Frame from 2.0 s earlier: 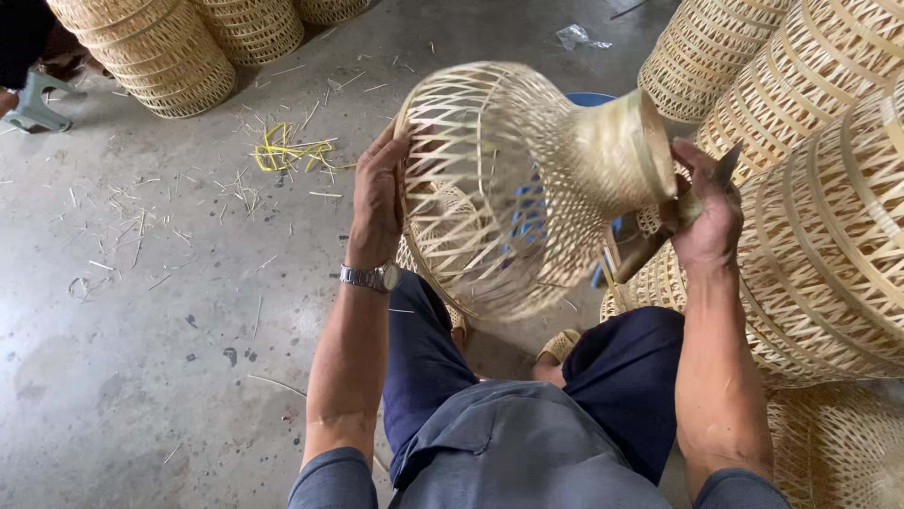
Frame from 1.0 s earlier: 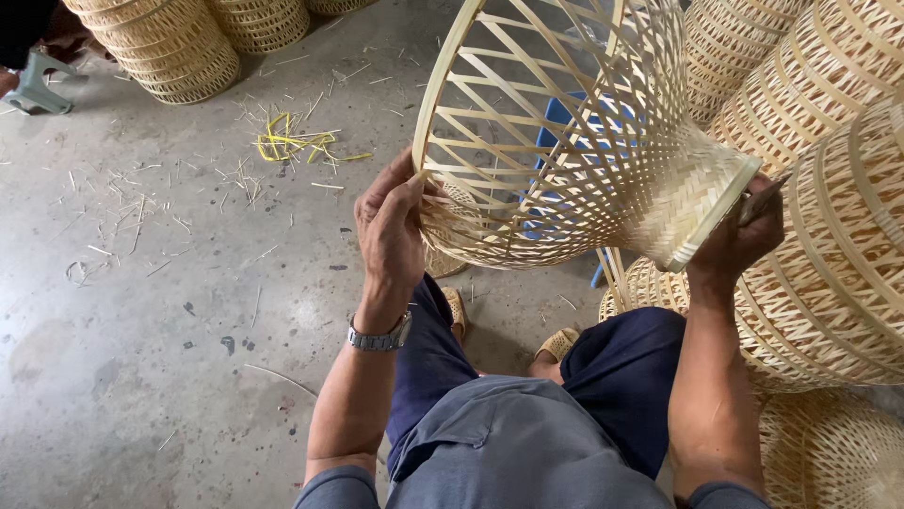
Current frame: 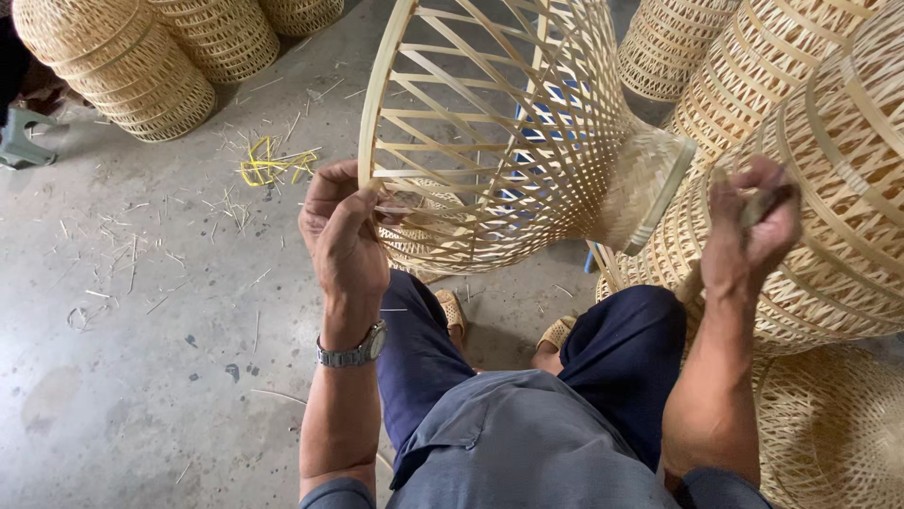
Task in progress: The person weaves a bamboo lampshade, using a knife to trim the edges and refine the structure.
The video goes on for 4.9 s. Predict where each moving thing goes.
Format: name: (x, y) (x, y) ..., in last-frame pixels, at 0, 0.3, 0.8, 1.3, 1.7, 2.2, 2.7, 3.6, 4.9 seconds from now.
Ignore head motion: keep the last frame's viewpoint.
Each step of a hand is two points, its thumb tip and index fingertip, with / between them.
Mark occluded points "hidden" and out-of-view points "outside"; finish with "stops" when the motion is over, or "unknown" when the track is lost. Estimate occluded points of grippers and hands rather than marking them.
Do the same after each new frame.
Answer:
woven bamboo lampshade: (508, 141) (512, 139) (525, 130) (526, 138) (531, 137) (533, 139) (519, 157) (500, 185) (495, 182)
knife with wooden handle: (734, 233) (639, 246) (544, 219) (545, 210) (534, 210) (536, 210) (536, 198) (552, 204) (543, 199)
left hand: (367, 188)/(365, 167) (405, 194)/(400, 173) (425, 207)/(415, 183) (436, 209)/(427, 178) (440, 210)/(432, 179) (442, 212)/(437, 181) (431, 207)/(423, 174) (410, 196)/(413, 165) (416, 194)/(421, 163)
right hand: (722, 171)/(737, 170) (571, 217)/(585, 193) (471, 223)/(461, 192) (466, 206)/(482, 186) (472, 208)/(492, 194) (478, 208)/(509, 212) (475, 201)/(513, 210) (469, 215)/(456, 176) (466, 203)/(464, 179)

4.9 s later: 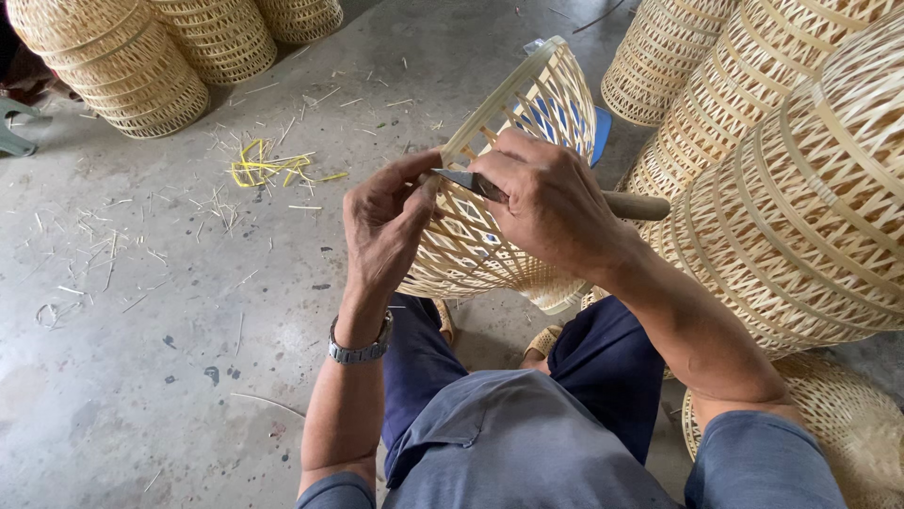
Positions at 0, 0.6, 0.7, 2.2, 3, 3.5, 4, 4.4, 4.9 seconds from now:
woven bamboo lampshade: (506, 177) (514, 176) (514, 176) (522, 159) (540, 151) (547, 155) (547, 162) (555, 164) (564, 162)
knife with wooden handle: (551, 194) (532, 191) (533, 191) (529, 191) (669, 262) (684, 257) (694, 251) (697, 255) (703, 260)
left hand: (431, 184)/(436, 156) (438, 184)/(439, 160) (439, 184)/(439, 162) (430, 182)/(432, 160) (414, 189)/(415, 175) (433, 199)/(428, 171) (430, 197)/(427, 175) (428, 192)/(431, 163) (441, 190)/(434, 167)
right hand: (478, 194)/(478, 171) (469, 184)/(483, 180) (468, 183)/(482, 180) (467, 179)/(457, 156) (645, 224)/(646, 228) (647, 214)/(652, 220) (660, 216)/(661, 217) (667, 220)/(667, 226) (674, 228)/(672, 225)

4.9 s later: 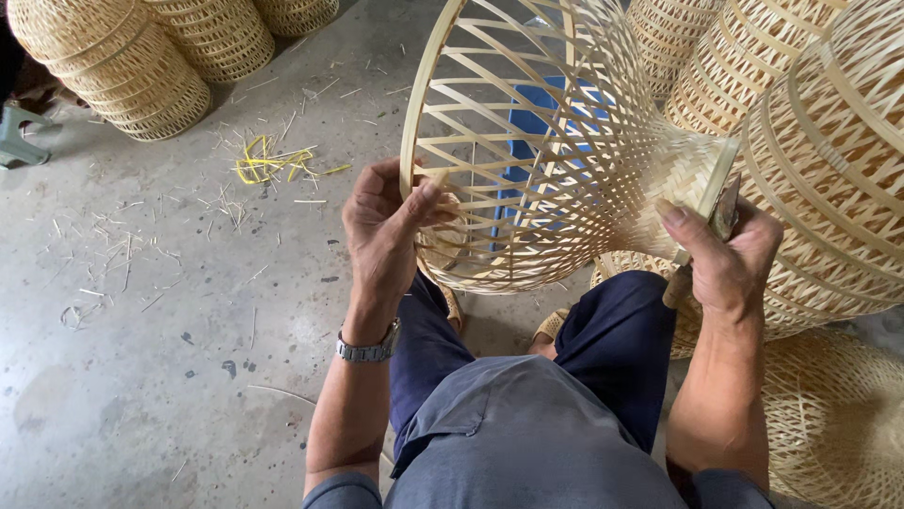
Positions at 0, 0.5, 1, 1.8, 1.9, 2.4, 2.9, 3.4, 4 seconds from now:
woven bamboo lampshade: (554, 148) (561, 156) (562, 152) (555, 154) (551, 155) (563, 143) (561, 142) (534, 161) (526, 166)
knife with wooden handle: (706, 243) (710, 248) (711, 244) (707, 240) (704, 240) (721, 215) (722, 195) (713, 202) (702, 203)
left hand: (426, 185)/(419, 161) (420, 180)/(418, 160) (438, 186)/(423, 150) (413, 186)/(416, 164) (413, 188)/(414, 164) (425, 182)/(421, 147) (446, 194)/(442, 157) (372, 209)/(446, 184) (381, 209)/(455, 180)
right hand: (674, 211)/(672, 208) (678, 217)/(684, 209) (681, 212)/(689, 200) (666, 211)/(670, 213) (664, 214)/(668, 214) (678, 184)/(680, 194) (671, 174)/(678, 182) (661, 182)/(660, 176) (655, 189)/(655, 180)

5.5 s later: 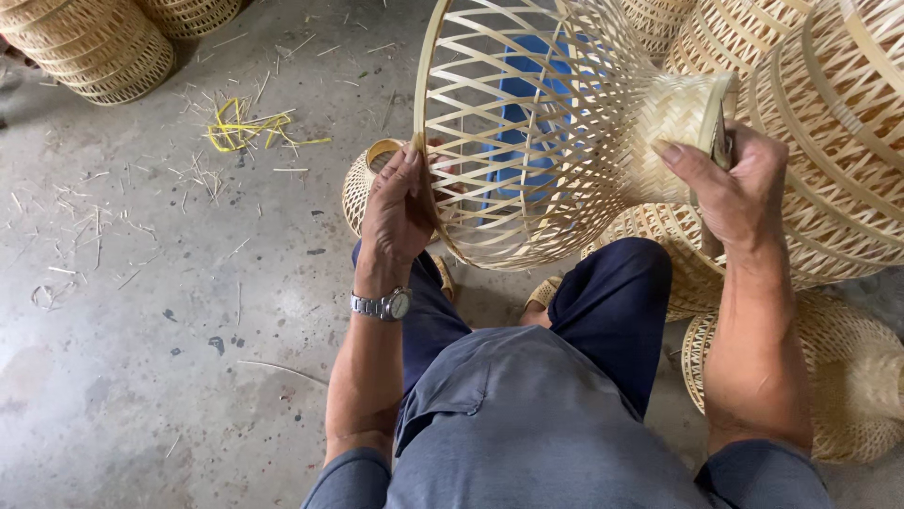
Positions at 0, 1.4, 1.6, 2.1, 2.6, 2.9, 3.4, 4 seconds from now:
woven bamboo lampshade: (558, 124) (544, 121) (525, 125) (523, 116) (531, 123) (528, 124) (524, 129) (542, 128)
knife with wooden handle: (718, 170) (668, 216) (658, 212) (648, 210) (609, 241) (603, 247) (592, 256) (592, 265)
left hand: (411, 153)/(429, 150) (402, 159)/(420, 162) (401, 186)/(411, 185) (391, 198)/(411, 190) (442, 210)/(449, 190) (445, 210)/(443, 189) (443, 194)/(429, 182) (465, 213)/(428, 177)
right hand: (670, 148)/(675, 161) (629, 204)/(660, 231) (622, 200)/(636, 216) (616, 191)/(624, 202) (633, 169)/(626, 175) (625, 177)/(619, 183) (620, 184)/(610, 189) (631, 196)/(620, 194)

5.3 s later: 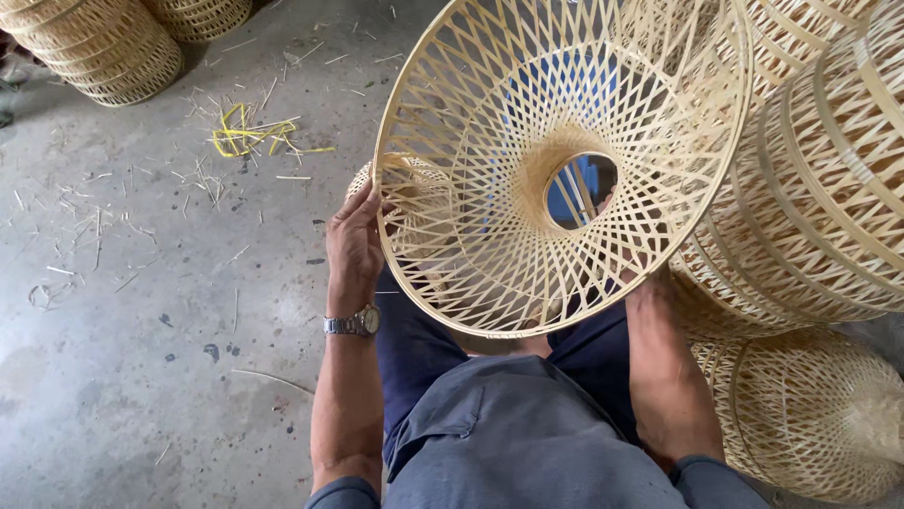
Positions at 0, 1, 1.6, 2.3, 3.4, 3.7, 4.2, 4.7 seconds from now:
woven bamboo lampshade: (562, 163) (538, 171) (458, 93) (442, 66) (447, 61) (450, 60) (450, 60) (437, 60)
knife with wooden handle: hidden (702, 186) (649, 185) (538, 181) (556, 173) (554, 168) (543, 185) (536, 207)
left hand: (372, 196)/(373, 179) outside/(388, 24) (396, 108)/(412, 90) (316, 159)/(327, 125) (343, 170)/(355, 135) (345, 169)/(358, 136) (356, 170)/(365, 136) (381, 168)/(384, 138)
right hand: (622, 175)/(615, 181) (706, 164)/(720, 185) (682, 157)/(671, 133) (414, 165)/(418, 46) (430, 158)/(384, 122) (417, 154)/(388, 102) (404, 175)/(378, 87) (409, 174)/(380, 112)

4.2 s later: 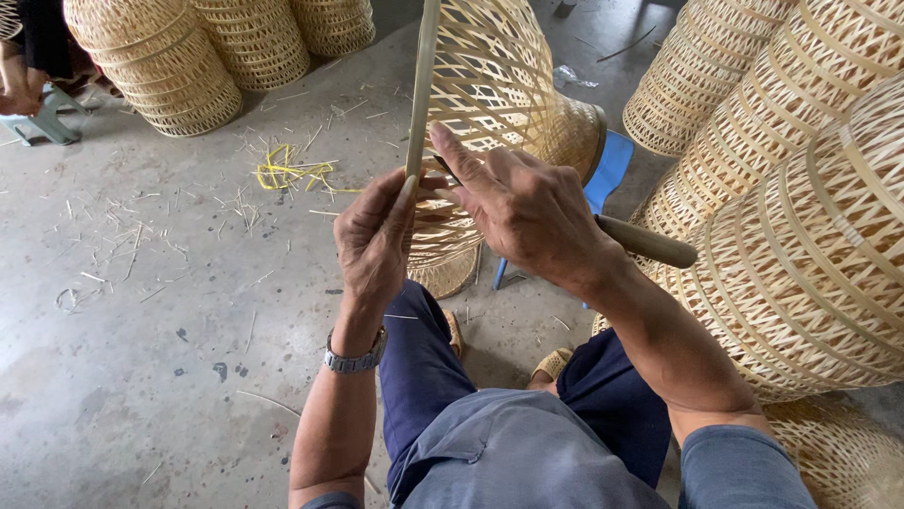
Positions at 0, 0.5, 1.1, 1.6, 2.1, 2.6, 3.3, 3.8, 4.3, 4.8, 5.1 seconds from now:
woven bamboo lampshade: (494, 113) (483, 113) (471, 132) (477, 119) (477, 126) (478, 124) (468, 122) (476, 123) (493, 144) (499, 134) (491, 136)
knife with wooden handle: (568, 215) (560, 235) (600, 210) (580, 185) (604, 170) (591, 165) (654, 228) (623, 207) (636, 204) stops
left hand: (407, 195)/(418, 168) (427, 196)/(431, 171) (390, 197)/(400, 171) (369, 193)/(382, 167) (384, 191)/(398, 168) (383, 188)/(399, 166) (350, 191)/(366, 168) (348, 202)/(365, 183) (385, 195)/(386, 178) (369, 196)/(379, 172) (362, 182)/(368, 168)
right hand: (448, 201)/(442, 127) (451, 202)/(438, 147) (480, 172)/(475, 118) (447, 193)/(433, 101) (456, 172)/(394, 138) (454, 167)/(402, 143) (637, 140)/(641, 155) (601, 153)/(619, 165) (600, 155)/(610, 161) (607, 160)/(618, 174) (596, 168)/(614, 180)

